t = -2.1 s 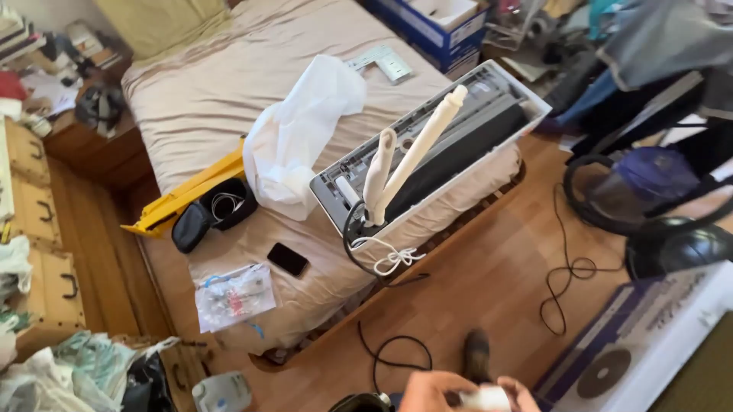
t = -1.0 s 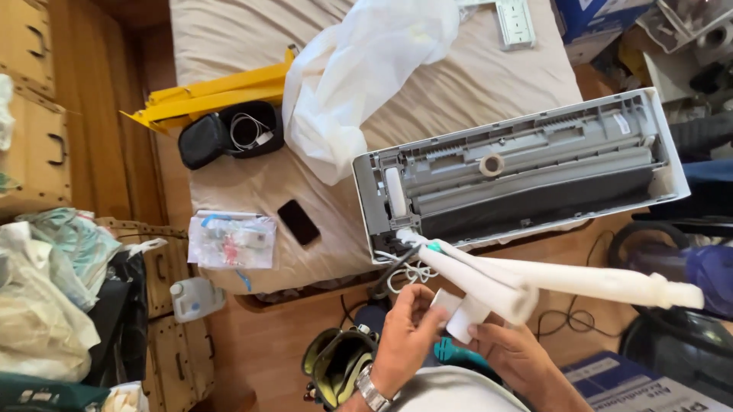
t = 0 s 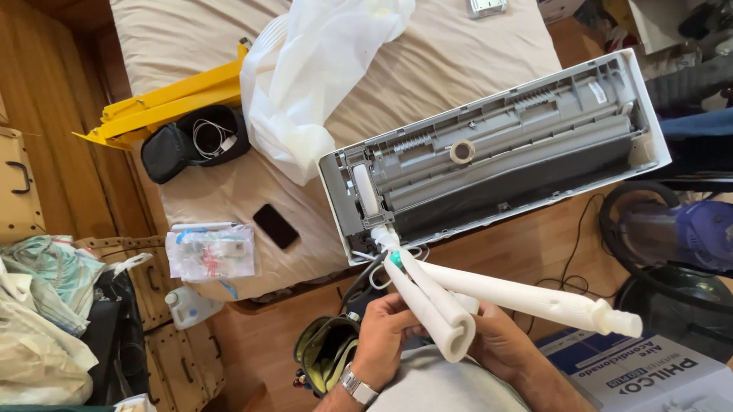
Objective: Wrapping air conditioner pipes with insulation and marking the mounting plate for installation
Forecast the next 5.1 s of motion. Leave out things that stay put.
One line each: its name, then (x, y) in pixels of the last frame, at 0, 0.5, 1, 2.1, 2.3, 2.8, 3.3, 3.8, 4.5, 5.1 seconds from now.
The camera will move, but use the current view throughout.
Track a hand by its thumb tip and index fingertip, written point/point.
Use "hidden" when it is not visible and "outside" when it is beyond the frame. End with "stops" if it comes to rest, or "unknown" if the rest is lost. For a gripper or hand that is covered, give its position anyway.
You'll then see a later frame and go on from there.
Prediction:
roll of white wrapping tape: (470, 307) (455, 275) (396, 198) (390, 217) (397, 222) (402, 235) (365, 234) (362, 237) (362, 237) (350, 199)
left hand: (429, 312)/(431, 298) (402, 318)/(406, 310) (370, 213)/(375, 173) (368, 239)/(370, 237) (366, 242)/(368, 234) (369, 236)/(366, 232) (361, 237)/(365, 223) (371, 244)/(366, 229) (369, 242)/(364, 222) (359, 203)/(361, 193)
right hand: (449, 317)/(433, 293) (460, 280)/(455, 270) (393, 182)/(389, 189) (388, 224)/(383, 208) (409, 237)/(390, 214) (403, 244)/(400, 236) (364, 266)/(375, 271) (394, 249)/(387, 243) (382, 224)/(392, 230) (380, 227)/(388, 230)

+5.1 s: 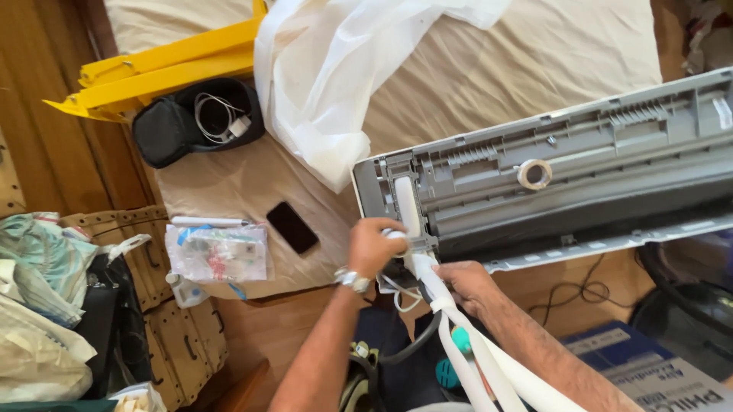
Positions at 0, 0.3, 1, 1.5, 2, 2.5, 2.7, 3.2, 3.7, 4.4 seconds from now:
roll of white wrapping tape: (395, 239) (459, 262) (450, 251) (449, 252) (455, 262) (462, 273) (461, 284) (443, 285) (425, 286) (408, 301)
left hand: (407, 246)/(409, 233) (458, 256)/(466, 256) (412, 252)/(410, 269) (439, 260)/(443, 268) (440, 259)/(438, 274) (432, 299)/(443, 276) (429, 297)/(441, 279) (427, 309)/(424, 297) (423, 298)/(426, 294) (423, 315)/(416, 287)
right hand: (427, 271)/(433, 270) (433, 272)/(434, 270) (434, 257)/(445, 257) (439, 258)/(460, 261) (440, 262)/(459, 284) (449, 269)/(445, 292) (453, 277)/(440, 294) (455, 306)/(455, 299) (442, 282)/(441, 288) (442, 291)/(446, 290)

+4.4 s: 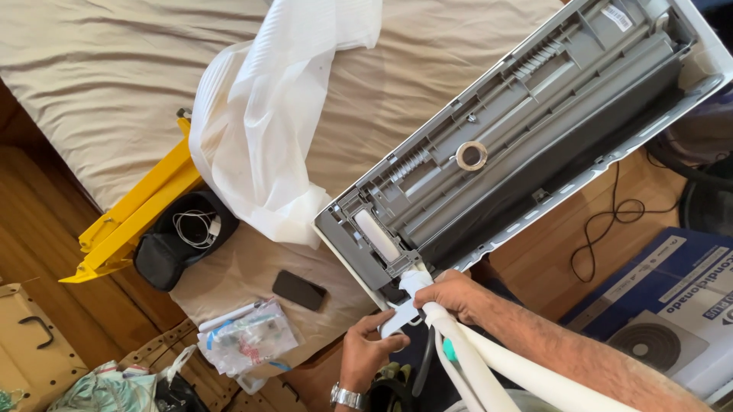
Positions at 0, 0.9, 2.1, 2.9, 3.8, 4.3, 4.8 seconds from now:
roll of white wrapping tape: (391, 330) (447, 272) (410, 337) (371, 331) hidden hidden (400, 375)
left hand: (406, 338)/(396, 313) (458, 299)/(450, 257) (423, 343)/(420, 341) (385, 337)/(376, 335) (481, 313)/(466, 281) (464, 356)/(455, 334) (410, 379)/(406, 367)
right hand: (415, 308)/(421, 304) (444, 278)/(437, 284) (437, 302)/(422, 352) (426, 334)/(430, 350) (443, 299)/(442, 300) (441, 329)/(438, 347) (444, 312)/(436, 346)

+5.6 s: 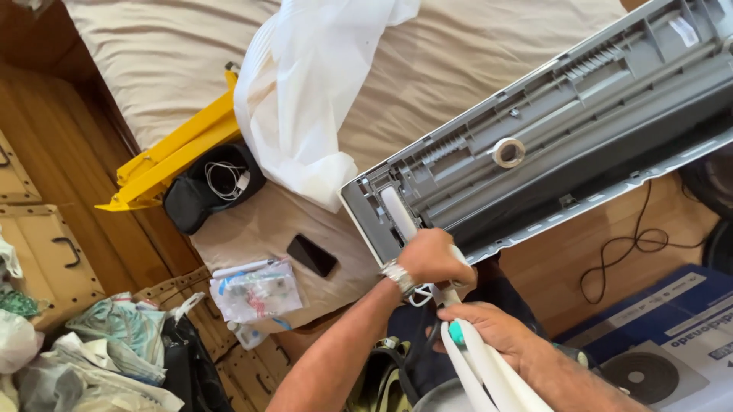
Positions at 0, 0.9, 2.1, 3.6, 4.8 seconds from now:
roll of white wrapping tape: (458, 263) (492, 294) (401, 342) (490, 312) (401, 334)
left hand: (462, 277)/(444, 274) (426, 278)/(428, 274) (410, 346)/(404, 335) (489, 312)/(481, 290) (410, 343)/(406, 329)
right hand: (438, 311)/(434, 322) (476, 298)/(476, 293) (461, 301)/(408, 346) (489, 309)/(469, 316) (436, 322)/(419, 331)

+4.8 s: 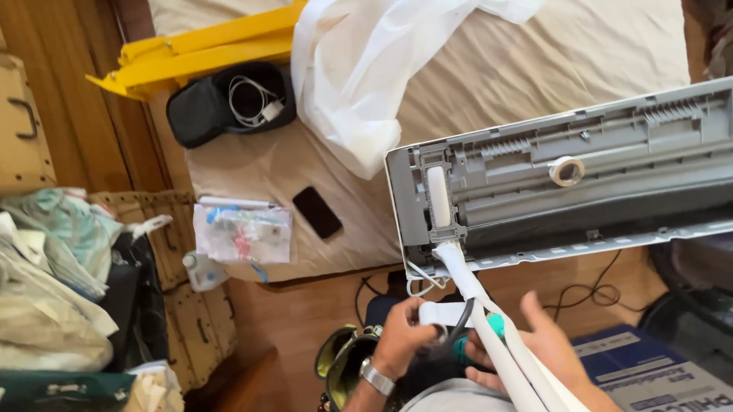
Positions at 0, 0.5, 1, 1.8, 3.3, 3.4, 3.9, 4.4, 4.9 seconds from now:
roll of white wrapping tape: (431, 319) (467, 254) (511, 279) (465, 316) (486, 271) (486, 276) (453, 291) (434, 294) (414, 289)
left hand: (440, 331)/(437, 316) (489, 267)/(474, 272) (525, 299)/(497, 281) (484, 342)/(471, 306) (447, 289)/(451, 281) (480, 317)/(471, 287) (471, 311)/(459, 281) (442, 304)/(424, 300) (418, 297)/(415, 285)
right hand: (486, 318)/(458, 321) (502, 312)/(473, 305) (499, 262)/(484, 261) (479, 329)/(470, 319) (475, 271)/(475, 278) (474, 273)/(475, 286) (486, 315)/(484, 324) (465, 265)/(466, 272) (453, 292)/(453, 288)

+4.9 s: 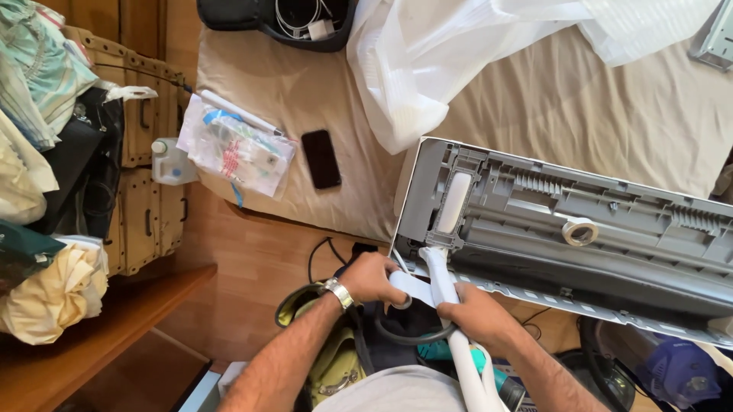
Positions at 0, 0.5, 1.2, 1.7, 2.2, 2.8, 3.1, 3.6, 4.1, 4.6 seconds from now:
roll of white wrapping tape: (400, 288) (453, 262) (463, 278) (446, 289) (427, 303) (389, 243) (461, 232) (472, 260) (458, 276) (455, 277)
left hand: (402, 300)/(400, 284) (464, 273)/(456, 261) (434, 263)/(436, 258) (445, 317)/(446, 295) (434, 317)/(423, 302) (404, 251)/(392, 245) (479, 241)/(446, 225) (469, 279)/(480, 241) (457, 311)/(455, 293) (459, 309)/(455, 294)
right hand: (442, 312)/(440, 305) (446, 303)/(446, 305) (453, 270)/(454, 270) (453, 290)/(457, 295) (442, 287)/(434, 306) (442, 268)/(452, 268) (470, 258)/(464, 243) (455, 267)/(460, 277) (455, 271)/(464, 271) (449, 275)/(463, 270)

